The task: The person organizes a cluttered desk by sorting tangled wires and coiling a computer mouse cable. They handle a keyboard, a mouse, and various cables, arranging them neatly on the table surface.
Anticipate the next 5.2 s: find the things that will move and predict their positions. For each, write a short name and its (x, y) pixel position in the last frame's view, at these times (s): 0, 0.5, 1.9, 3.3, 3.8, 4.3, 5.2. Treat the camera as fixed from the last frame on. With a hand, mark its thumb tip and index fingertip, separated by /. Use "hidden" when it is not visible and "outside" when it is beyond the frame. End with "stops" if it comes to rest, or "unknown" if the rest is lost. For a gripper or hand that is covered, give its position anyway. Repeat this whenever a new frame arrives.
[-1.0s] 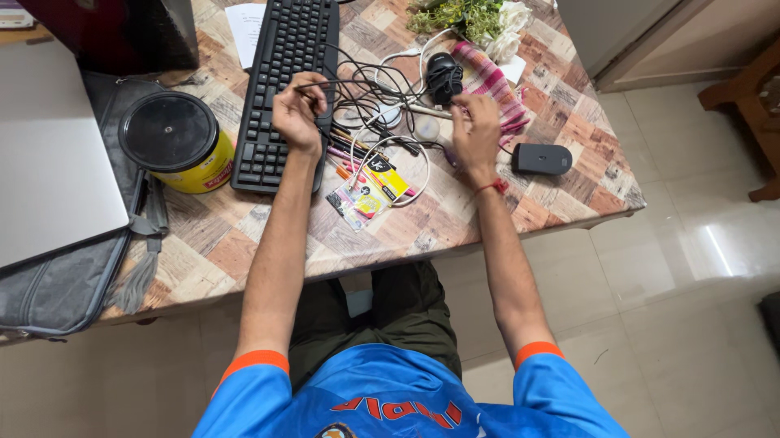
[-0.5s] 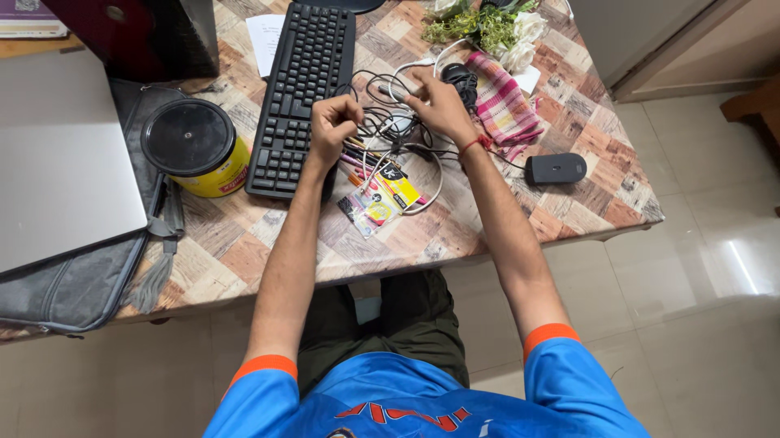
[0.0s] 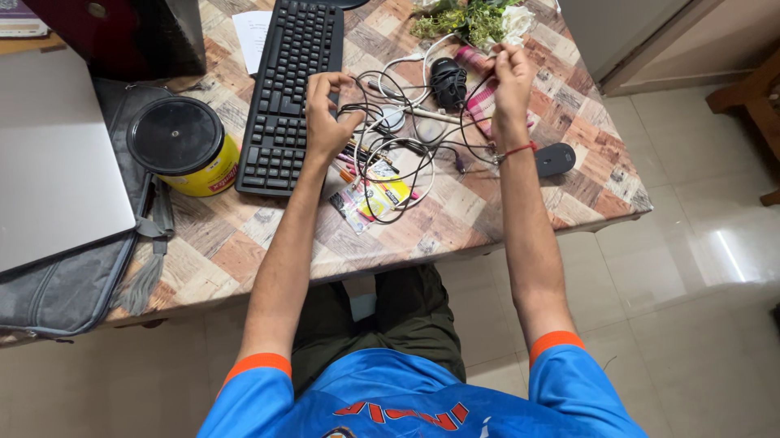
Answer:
black computer mouse: (555, 159) (527, 157) (529, 170) stops
black mouse cable: (420, 134) (506, 98) (437, 149) (481, 77) (445, 136) (434, 149) (504, 141)
black keyboard cable with purple plug: (392, 168) (400, 172) (391, 174) (404, 178) (404, 178) (404, 178) (408, 163)
left hand: (362, 114)/(349, 87) (393, 168)/(391, 133) (372, 143)/(374, 139) (403, 128)/(392, 99) (397, 108)/(395, 101) (418, 122)/(424, 116) (394, 143)/(393, 124)
right hand: (503, 51)/(493, 48) (577, 35)/(566, 34) (431, 103)/(434, 104) (502, 50)/(497, 53) (448, 112)/(451, 106) (414, 121)/(406, 102) (532, 97)/(524, 113)

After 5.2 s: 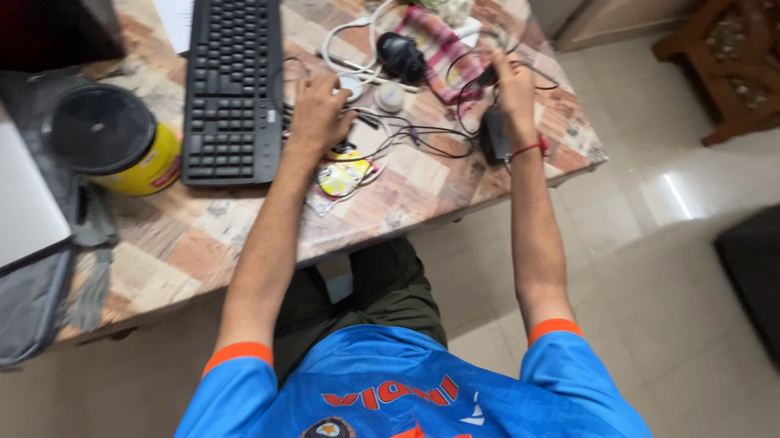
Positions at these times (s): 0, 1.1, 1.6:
black mouse cable: (469, 103) (462, 91) (461, 82)
black keyboard cable with purple plug: (372, 136) (361, 109) (352, 106)
left hand: (355, 116)/(350, 96) (352, 88)/(344, 91) (332, 61)/(323, 58)
right hand: (494, 53)/(487, 71) (478, 103)/(508, 76) (412, 124)/(422, 108)

